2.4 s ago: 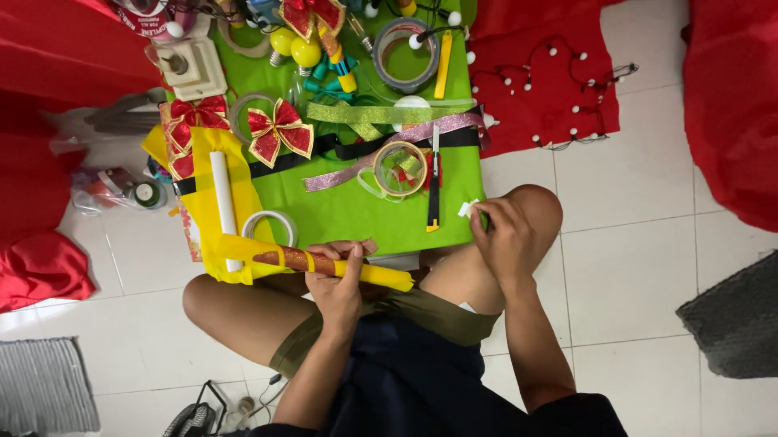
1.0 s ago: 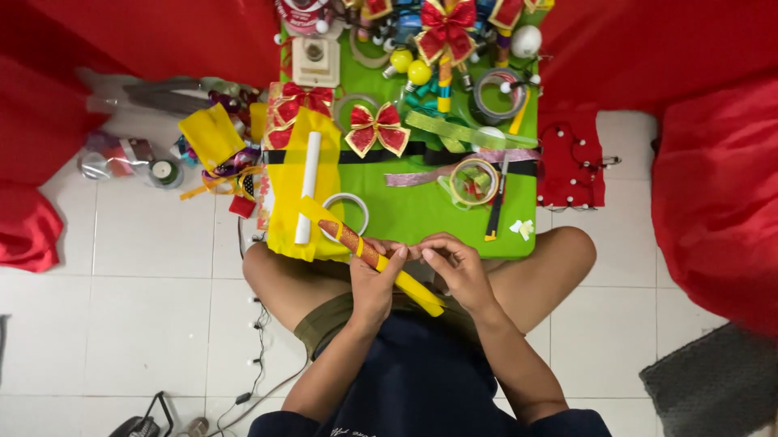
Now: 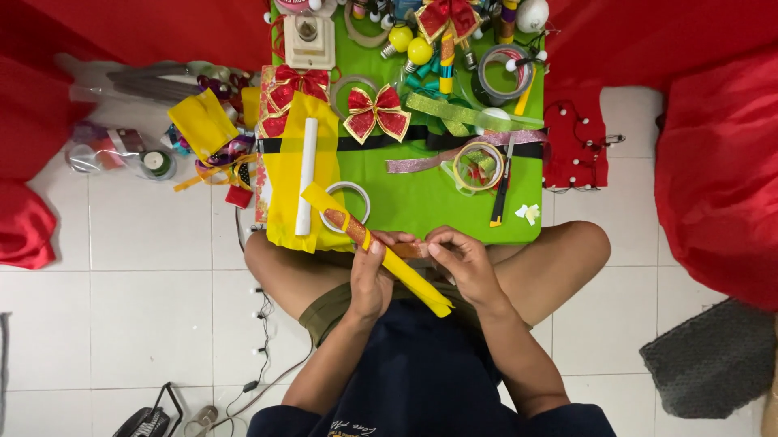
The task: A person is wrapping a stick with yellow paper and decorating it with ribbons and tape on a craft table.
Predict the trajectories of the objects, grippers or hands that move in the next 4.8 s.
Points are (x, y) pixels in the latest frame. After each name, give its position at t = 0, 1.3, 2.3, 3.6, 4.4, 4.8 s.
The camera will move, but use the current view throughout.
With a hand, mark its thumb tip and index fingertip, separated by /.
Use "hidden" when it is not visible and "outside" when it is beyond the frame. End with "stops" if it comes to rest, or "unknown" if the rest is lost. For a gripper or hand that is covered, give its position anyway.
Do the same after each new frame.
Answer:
left hand: (375, 241)/(390, 244) (382, 243)/(393, 238) (391, 240)/(391, 231) (386, 248)/(376, 220) (402, 272)/(395, 235) (403, 269)/(396, 240)
right hand: (430, 245)/(427, 247) (415, 267)/(413, 266) (404, 280)/(408, 253) (421, 283)/(424, 249) stops

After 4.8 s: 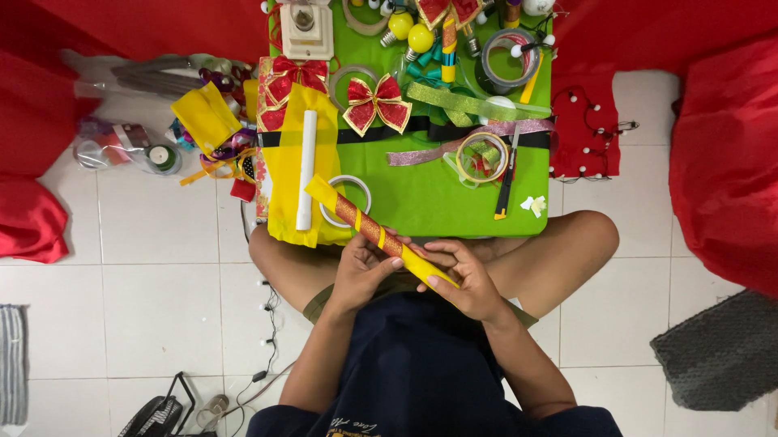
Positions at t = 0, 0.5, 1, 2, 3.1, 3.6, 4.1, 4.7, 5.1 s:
yellow-wrapped stick with copper ribbon: (384, 240) (389, 236) (391, 241) (398, 248) (395, 241) (394, 233) (401, 214) (414, 210) (435, 206)
left hand: (405, 264)/(397, 234) (406, 258)/(396, 229) (406, 259)/(396, 230) (408, 260)/(399, 234) (404, 259)/(396, 232) (406, 254)/(394, 227) (415, 236)/(409, 204) (402, 199)/(402, 166) (382, 194)/(385, 183)
right hand: (428, 280)/(427, 246) (420, 288)/(424, 246) (430, 280)/(434, 231) (446, 340)/(432, 245) (476, 336)/(425, 248) (452, 319)/(431, 236) (453, 290)/(444, 226) (436, 264)/(433, 241) (495, 247)/(488, 210)

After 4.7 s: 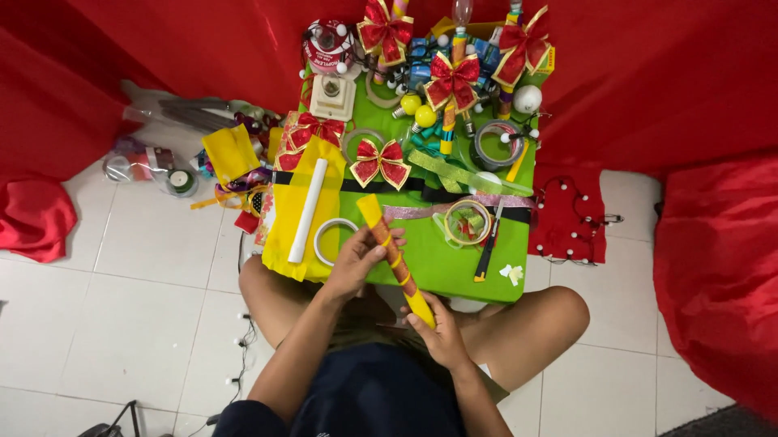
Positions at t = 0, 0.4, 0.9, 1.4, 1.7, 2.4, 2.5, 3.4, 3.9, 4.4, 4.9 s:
yellow-wrapped stick with copper ribbon: (396, 261) (414, 259) (470, 214) (408, 221) (380, 282) (419, 285) (418, 282) (405, 253) (401, 240) stops
left hand: (386, 248)/(391, 220) (370, 241)/(373, 232) (400, 335)/(407, 276) (339, 267)/(349, 249) (391, 292)/(394, 274) (415, 312)/(416, 271) (411, 303)/(412, 266) (400, 255)/(399, 247) (392, 277)/(389, 252) (344, 269)/(337, 258) (336, 259)/(334, 256)
right hand: (410, 316)/(411, 294) (464, 304)/(461, 269) (498, 192)/(496, 176) (420, 177)/(422, 160) (384, 249)/(390, 235) (459, 283)/(460, 267) (462, 282)/(464, 266) (433, 294)/(446, 266) (426, 274)/(429, 258) (423, 271)/(431, 250) (424, 270)/(434, 251)

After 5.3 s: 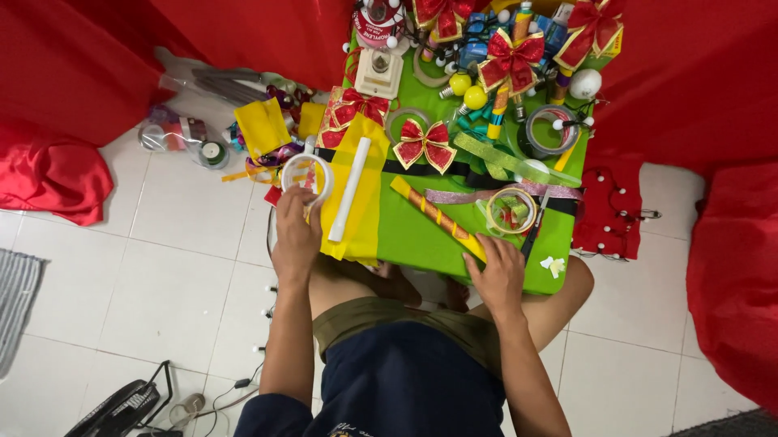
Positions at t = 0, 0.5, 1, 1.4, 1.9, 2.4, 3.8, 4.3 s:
white tape roll: (308, 178) (321, 165) (330, 170) (328, 158) stops
yellowish tape roll: (512, 210) (512, 210) (512, 210) (512, 210) (512, 210) (512, 210) (548, 202) (577, 224)
left hand: (319, 202)/(315, 199) (331, 182)/(329, 181) (341, 190)/(337, 192) (334, 179)/(335, 177) (332, 180)/(334, 175) (328, 184)/(325, 173) (424, 239)/(430, 236) (425, 239)/(431, 238)
right hand: (466, 254)/(478, 236) (466, 253)/(478, 234) (464, 255)/(476, 235) (464, 254)/(476, 235) (464, 253)/(476, 235) (464, 253)/(475, 235) (536, 230)/(538, 225) (572, 252)/(573, 247)

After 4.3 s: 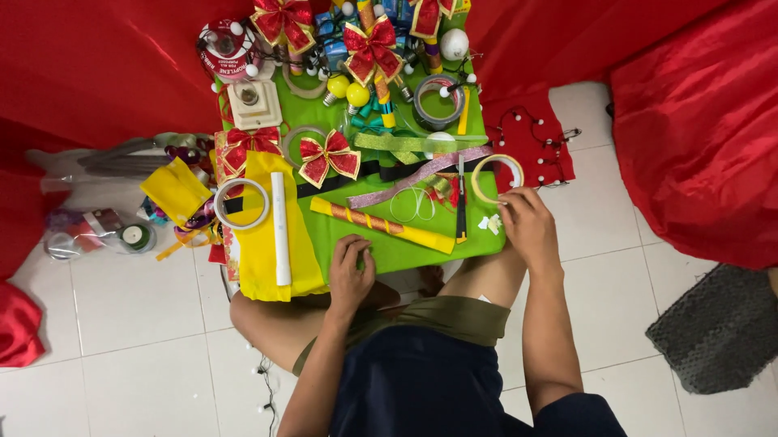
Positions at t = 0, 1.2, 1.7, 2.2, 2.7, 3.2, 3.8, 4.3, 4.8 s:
yellowish tape roll: (497, 178) (481, 187) stops
left hand: (363, 249)/(368, 246) (365, 249)/(369, 245) (365, 250)/(368, 246) (365, 250)/(368, 248) (365, 251)/(367, 247) (366, 251)/(368, 248) (405, 243)/(408, 229) (433, 202)/(434, 193) (428, 204)/(433, 192)
right hand: (501, 207)/(500, 202) (440, 193)/(449, 182) (442, 194)/(446, 190) (440, 191)/(443, 187) (444, 188)/(446, 183) (442, 192)/(444, 187) (450, 189)/(452, 186) (452, 185)/(454, 183) (455, 184)/(456, 182)

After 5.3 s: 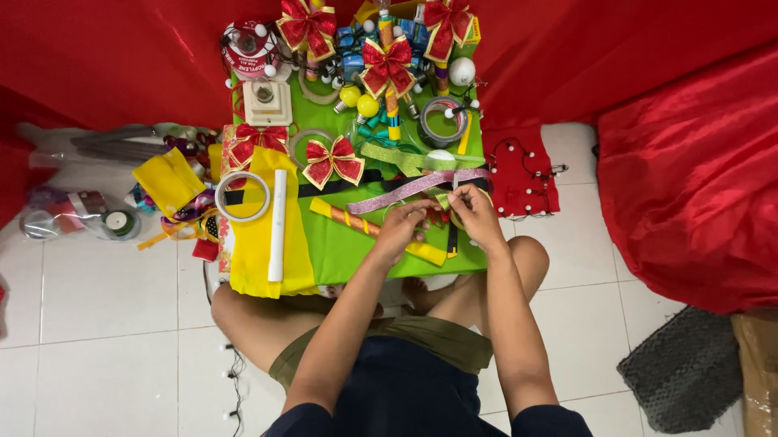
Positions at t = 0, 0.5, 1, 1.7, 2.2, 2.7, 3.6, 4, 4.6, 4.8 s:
small copper-red ribbon scrap: (434, 206) (434, 206) (431, 203) (432, 204) (429, 202) (428, 201) (427, 202) (417, 195) (426, 217) (415, 254)
left hand: (422, 214)/(427, 205) (419, 212)/(427, 203) (419, 211)/(425, 203) (419, 209)/(424, 201) (416, 209)/(421, 200) (414, 210)/(421, 198) (416, 209)/(420, 198) (408, 207)/(410, 195) (417, 232)/(418, 225) (401, 269)/(400, 261)
right hand: (451, 196)/(452, 195) (452, 196)/(453, 196) (451, 197)/(452, 196) (452, 197)/(453, 197) (456, 194)/(457, 191) (453, 203)/(441, 202) (439, 208)/(441, 207) (446, 206)/(447, 207) (437, 209)/(440, 203) (438, 204)/(441, 197)

